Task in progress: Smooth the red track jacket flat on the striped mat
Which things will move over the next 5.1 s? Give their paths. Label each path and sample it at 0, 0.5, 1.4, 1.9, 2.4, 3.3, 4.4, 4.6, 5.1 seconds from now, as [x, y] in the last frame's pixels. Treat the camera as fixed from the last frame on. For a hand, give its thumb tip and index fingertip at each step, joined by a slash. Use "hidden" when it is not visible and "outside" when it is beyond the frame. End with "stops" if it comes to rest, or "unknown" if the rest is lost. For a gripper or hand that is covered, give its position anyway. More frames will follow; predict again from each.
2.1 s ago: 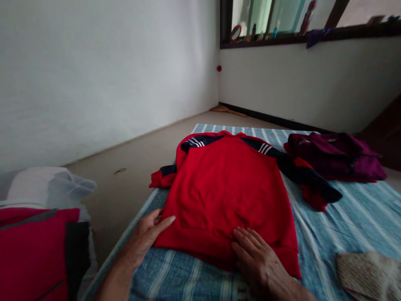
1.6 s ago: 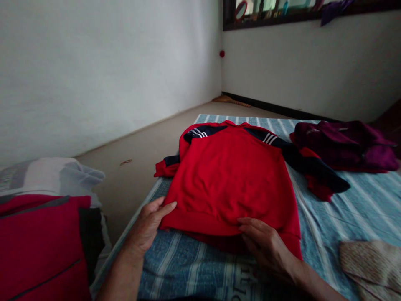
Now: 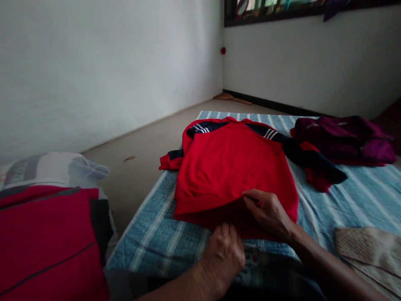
left hand: [231, 244]/[233, 242] [233, 243]/[233, 238] [237, 248]/[234, 245] [236, 255]/[234, 248] [237, 258]/[236, 248] [231, 268]/[237, 250] [183, 215]/[180, 204] [183, 202]/[176, 199] [177, 208]/[171, 211]
right hand: [245, 199]/[241, 206] [245, 194]/[243, 203] [244, 203]/[242, 211] [245, 224]/[242, 230] unknown

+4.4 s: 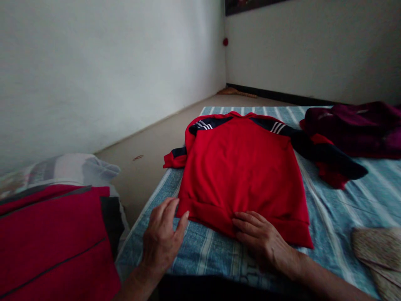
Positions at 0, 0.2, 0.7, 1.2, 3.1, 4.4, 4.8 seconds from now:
left hand: [186, 213]/[183, 202] [187, 200]/[180, 196] [180, 205]/[175, 208] [181, 221]/[184, 194] unknown
right hand: [243, 241]/[234, 240] [244, 241]/[233, 240] [245, 240]/[233, 241] [245, 239]/[234, 241] [253, 203]/[245, 199] [254, 189]/[247, 187] [254, 189]/[246, 188]

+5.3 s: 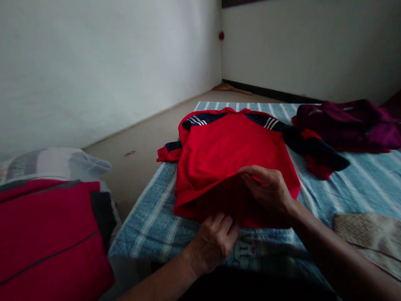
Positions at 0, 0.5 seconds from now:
left hand: [234, 232]/[237, 228] [236, 237]/[236, 238]
right hand: [244, 176]/[237, 177] [243, 187]/[236, 189]

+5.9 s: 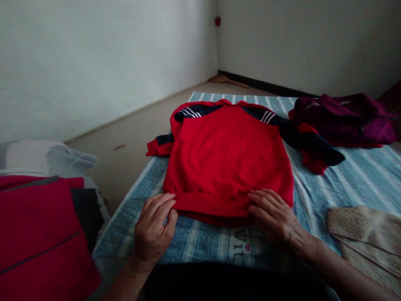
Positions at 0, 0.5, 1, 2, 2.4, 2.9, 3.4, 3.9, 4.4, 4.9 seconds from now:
left hand: [173, 208]/[180, 204] [171, 213]/[176, 210] [162, 207]/[168, 201] [163, 207]/[165, 200] [230, 184]/[236, 180] [232, 187]/[236, 180] [233, 188]/[236, 180] [234, 190]/[234, 183] [229, 190]/[234, 183] [180, 171]/[179, 165]
right hand: [259, 215]/[247, 213] [263, 222]/[254, 224] [243, 221]/[231, 214] [225, 230]/[215, 218] [219, 227]/[215, 219] [283, 188]/[282, 189] [289, 205]/[290, 203] [292, 206]/[292, 195] [226, 185]/[218, 177] [227, 196]/[216, 179]

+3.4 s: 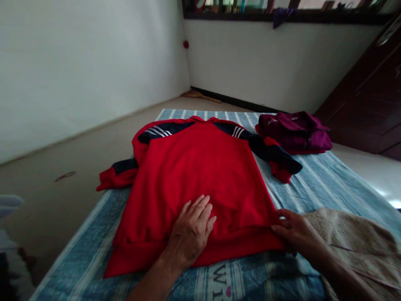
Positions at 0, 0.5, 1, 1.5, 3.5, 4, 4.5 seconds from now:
left hand: [212, 216]/[215, 206] [213, 219]/[213, 210] [208, 220]/[213, 209] [146, 209]/[146, 200] unknown
right hand: [269, 224]/[270, 220] [272, 225]/[271, 212] [203, 216]/[194, 209] [207, 226]/[193, 208] [188, 224]/[185, 208] [186, 219]/[184, 204] [184, 217]/[183, 204]

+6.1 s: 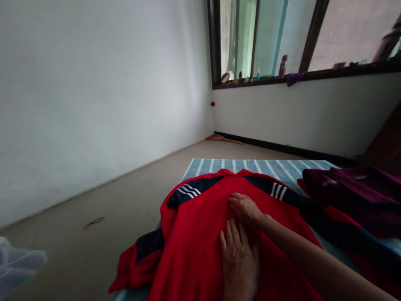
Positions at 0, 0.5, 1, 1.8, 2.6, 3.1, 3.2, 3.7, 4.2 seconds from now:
red track jacket with navy sleeves: [233, 241] [233, 241] [233, 243] [230, 237] [228, 236] [228, 235] stops
left hand: [254, 241]/[241, 223] [259, 242]/[241, 225] [260, 243]/[245, 226] [251, 244]/[244, 226] [250, 249]/[245, 230] [250, 245]/[243, 225] [251, 245]/[244, 225] [250, 242]/[241, 224] [246, 240]/[240, 222]
right hand: [231, 204]/[229, 205] [222, 196]/[222, 191] [217, 192]/[217, 186] [207, 190]/[209, 186] [204, 186]/[206, 182] [213, 182]/[216, 180] [211, 183]/[216, 180] [218, 186]/[225, 179] [225, 192]/[230, 182]

